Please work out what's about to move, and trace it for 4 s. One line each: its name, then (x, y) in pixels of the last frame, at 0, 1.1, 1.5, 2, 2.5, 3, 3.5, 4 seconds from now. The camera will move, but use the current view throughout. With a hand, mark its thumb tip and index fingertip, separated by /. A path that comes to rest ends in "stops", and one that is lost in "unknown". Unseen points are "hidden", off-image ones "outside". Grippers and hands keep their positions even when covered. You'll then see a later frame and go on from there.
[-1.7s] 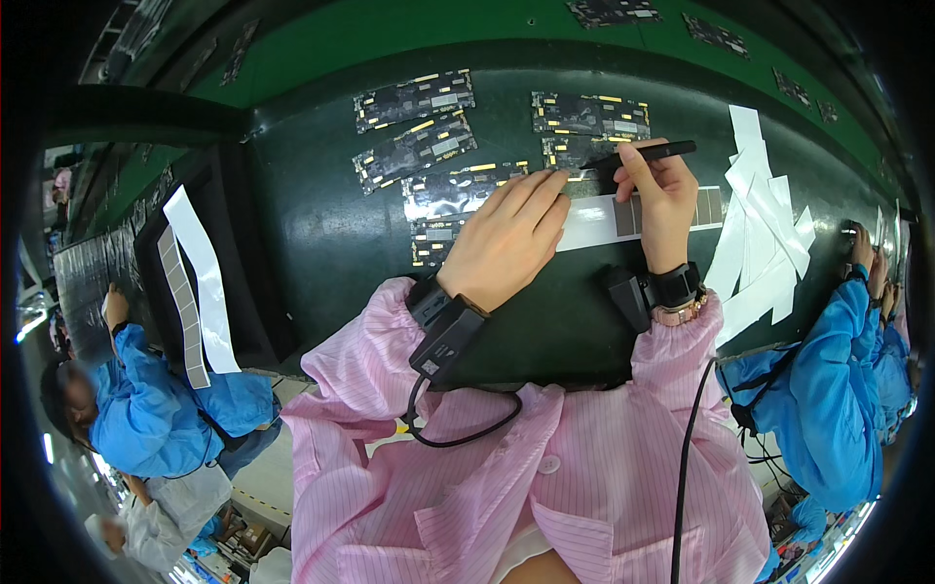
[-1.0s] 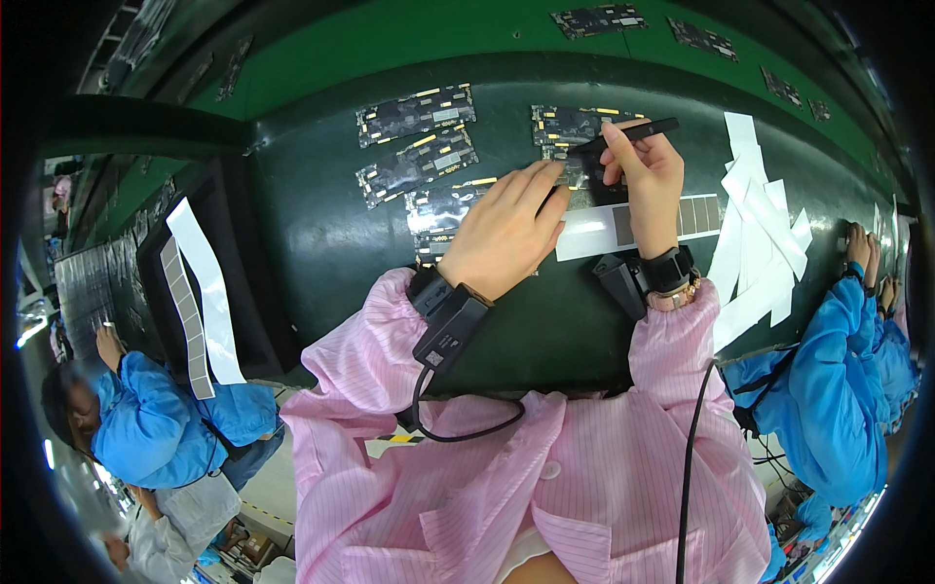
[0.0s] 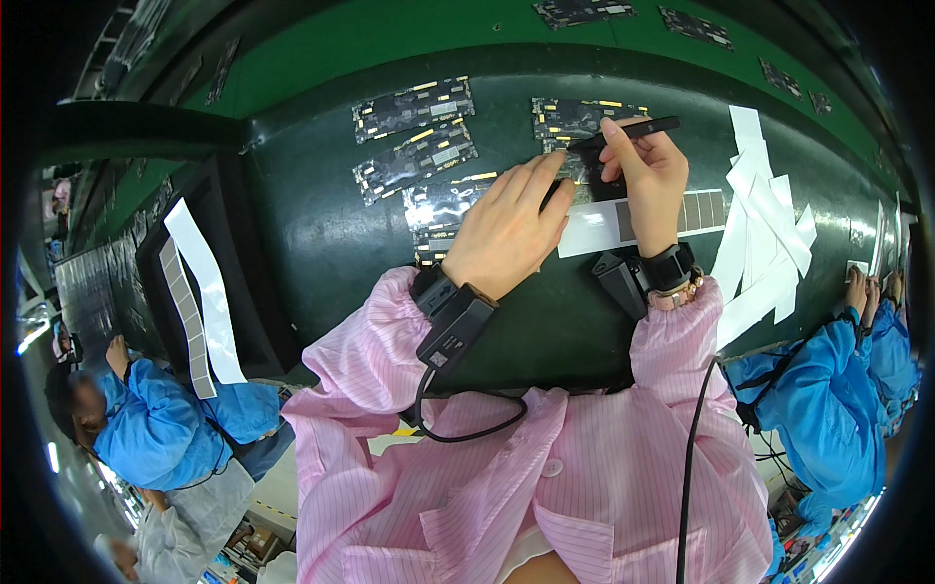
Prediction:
black tweezers: (624, 134) (622, 135) (691, 147) (718, 159) (704, 156) (723, 157) (694, 149) (640, 196)
white strip of gray pads: (624, 222) (624, 222) (624, 222) (624, 222) (624, 222) (624, 222) (606, 207) (606, 216)
black circuit board: (590, 166) (590, 166) (614, 168) outside outside outside outside hidden
black circuit board: (581, 10) (581, 10) (581, 10) (581, 10) (548, 4) (620, 171) stops
left hand: (560, 220)/(568, 181) (560, 220)/(567, 182) (563, 184)/(565, 142) (517, 23)/outside (526, 25)/outside (592, 194)/(599, 146) (577, 285)/(588, 235) (583, 275)/(595, 227)
right hand: (605, 126)/(605, 127) (602, 129)/(602, 132) (688, 133)/(679, 136) (722, 148)/(712, 151) (706, 144)/(694, 148) (719, 142)/(706, 145) (689, 135)/(681, 137) (625, 194)/(628, 188)

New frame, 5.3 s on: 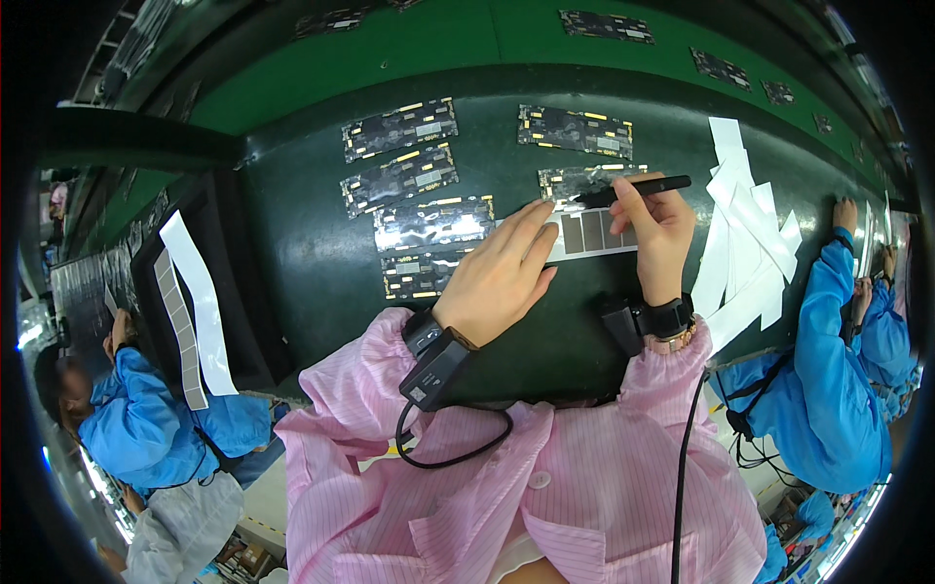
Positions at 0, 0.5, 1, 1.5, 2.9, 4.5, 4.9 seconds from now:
black tweezers: (631, 190) (627, 189) (623, 190) (627, 201) (618, 162) (634, 215) (629, 211)
left hand: (546, 271)/(553, 226) (554, 271)/(560, 213) (555, 272)/(560, 212) (557, 276)/(563, 222) (557, 251)/(566, 208) (569, 294)/(577, 246) (568, 288)/(576, 244)
right hand: (616, 186)/(616, 185) (605, 186)/(607, 185) (602, 187)/(605, 185) (608, 200)/(611, 194) (594, 159)/(599, 161) (614, 214)/(617, 208) (610, 211)/(612, 205)

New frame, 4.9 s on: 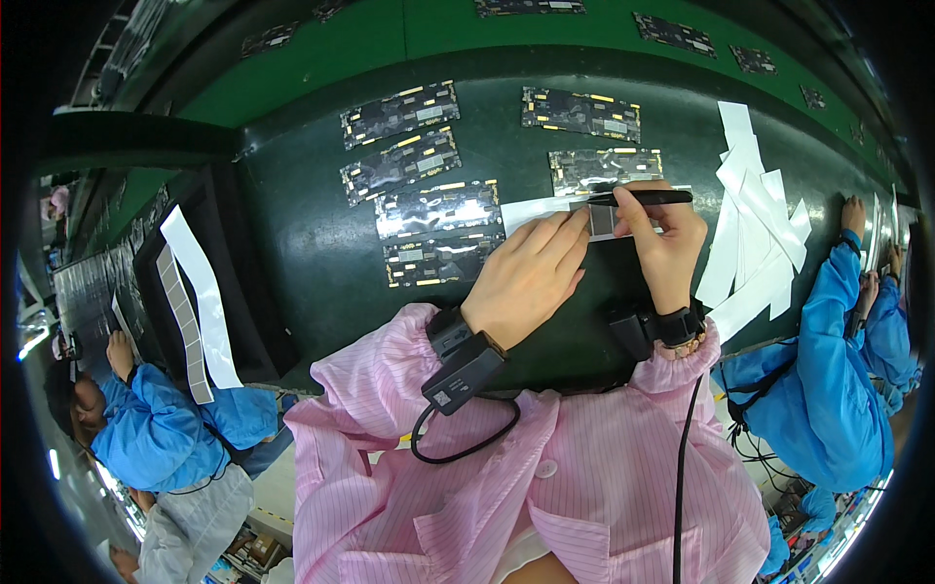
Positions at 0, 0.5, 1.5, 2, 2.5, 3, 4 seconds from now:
black tweezers: (637, 197) (637, 198) (613, 108) (609, 109) (639, 165) (629, 199) (599, 81)
right hand: (617, 196)/(620, 190) (618, 195)/(621, 191) (592, 103)/(592, 107) (587, 103)/(588, 109) (616, 161)/(618, 161) (611, 196)/(612, 193) (579, 76)/(584, 84)

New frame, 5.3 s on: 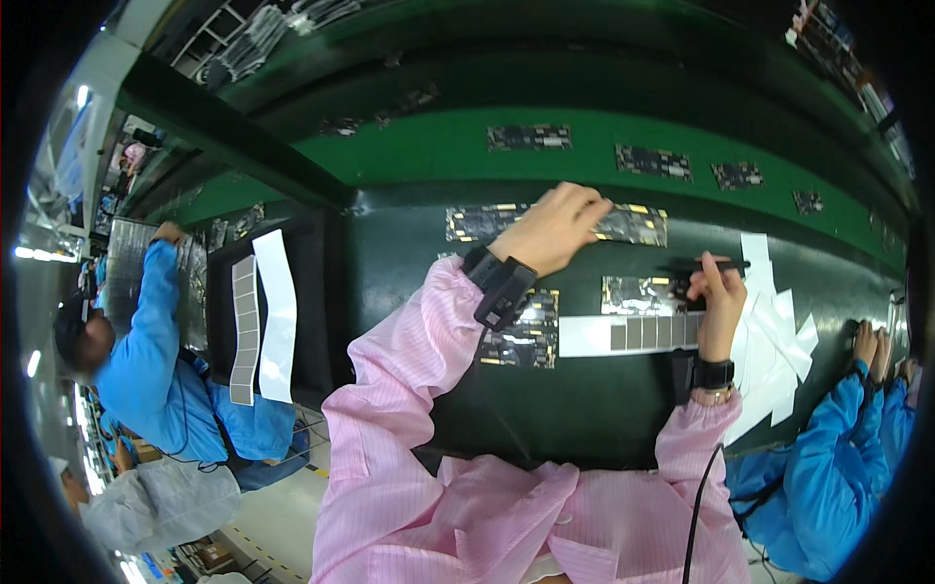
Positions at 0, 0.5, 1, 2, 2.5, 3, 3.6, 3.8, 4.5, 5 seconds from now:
black tweezers: (704, 266) (706, 258) (712, 259) (712, 260) (733, 279) (728, 278) (722, 276) (722, 275) (719, 281) (701, 308)
white strip of gray pads: (643, 333) (643, 333) (643, 333) (643, 333) (643, 333) (643, 333) (643, 333) (643, 333) (643, 333) (662, 324)
black circuit board: (617, 222) (492, 99) stops
black circuit board: (649, 296) (649, 296) (639, 296) (388, 143) stops
black circuit board: (529, 137) (529, 137) (529, 137) (508, 135) (646, 284) stops
black circuit board: (653, 162) (653, 162) (653, 162) (653, 162) (653, 162) (616, 153) (641, 248) stops
black circuit board: (484, 259) (484, 259) (484, 259) (484, 259) hidden hidden hidden (532, 271) (497, 258) (497, 258)
left hand: (589, 233)/(602, 201) (623, 265)/(626, 218) (630, 311)/(652, 271) (494, 151)/(483, 120) (633, 282)/(631, 228) (596, 170)/(604, 135) (588, 279)/(564, 205) (559, 297)/(525, 243) (557, 343)/(575, 304) (625, 399)/(636, 336)
right hand: (705, 256)/(700, 263) (710, 249)/(702, 254) (718, 250)/(708, 249) (715, 251)/(705, 252) (739, 270)/(728, 269) unknown

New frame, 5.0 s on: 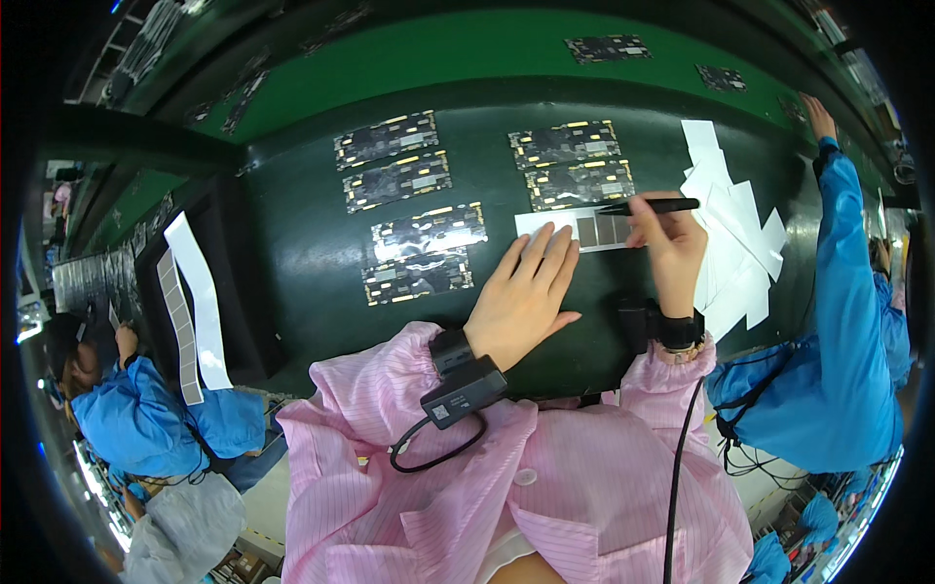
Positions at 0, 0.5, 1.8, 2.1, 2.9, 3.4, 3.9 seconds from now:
black tweezers: (647, 207) (626, 215) (605, 186) (605, 186) (605, 182) (610, 213) (612, 212)
white strip of gray pads: (603, 229) (602, 228) (585, 235) stops
left hand: (574, 318)/(574, 246) (578, 306)/(578, 243) (561, 289)/(560, 233) (559, 288)/(557, 234) (561, 282)/(555, 225) (569, 303)/(567, 252) (569, 302)/(568, 254)
right hand: (634, 203)/(635, 199) (614, 215)/(616, 208) (584, 186)/(589, 186) (585, 185)/(587, 184) (584, 182)/(588, 181) (593, 213)/(598, 209) (594, 212)/(597, 206)

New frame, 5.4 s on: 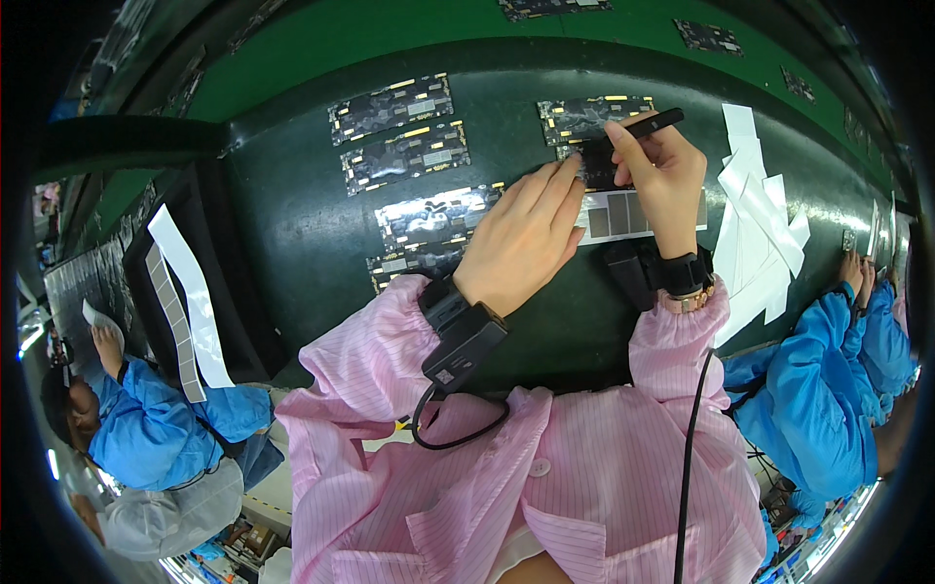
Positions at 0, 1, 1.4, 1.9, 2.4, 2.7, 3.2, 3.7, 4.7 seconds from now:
black tweezers: (631, 133) (654, 204) (660, 204) (646, 116) (630, 103) (627, 105) (670, 142) (643, 197) (618, 77)
left hand: (574, 232)/(580, 182) (589, 293)/(599, 241) (588, 290)/(600, 239) (572, 225)/(576, 181) (562, 204)/(563, 158) (564, 205)/(562, 161) (573, 204)/(573, 150) (586, 281)/(597, 239) (560, 179)/(559, 138)
right hand: (609, 128)/(613, 131) (637, 200)/(639, 195) (640, 197)/(641, 195) (626, 108)/(623, 112) (606, 98)/(605, 101) (605, 98)/(603, 102) (645, 138)/(645, 139) (623, 198)/(626, 193) (601, 66)/(599, 80)

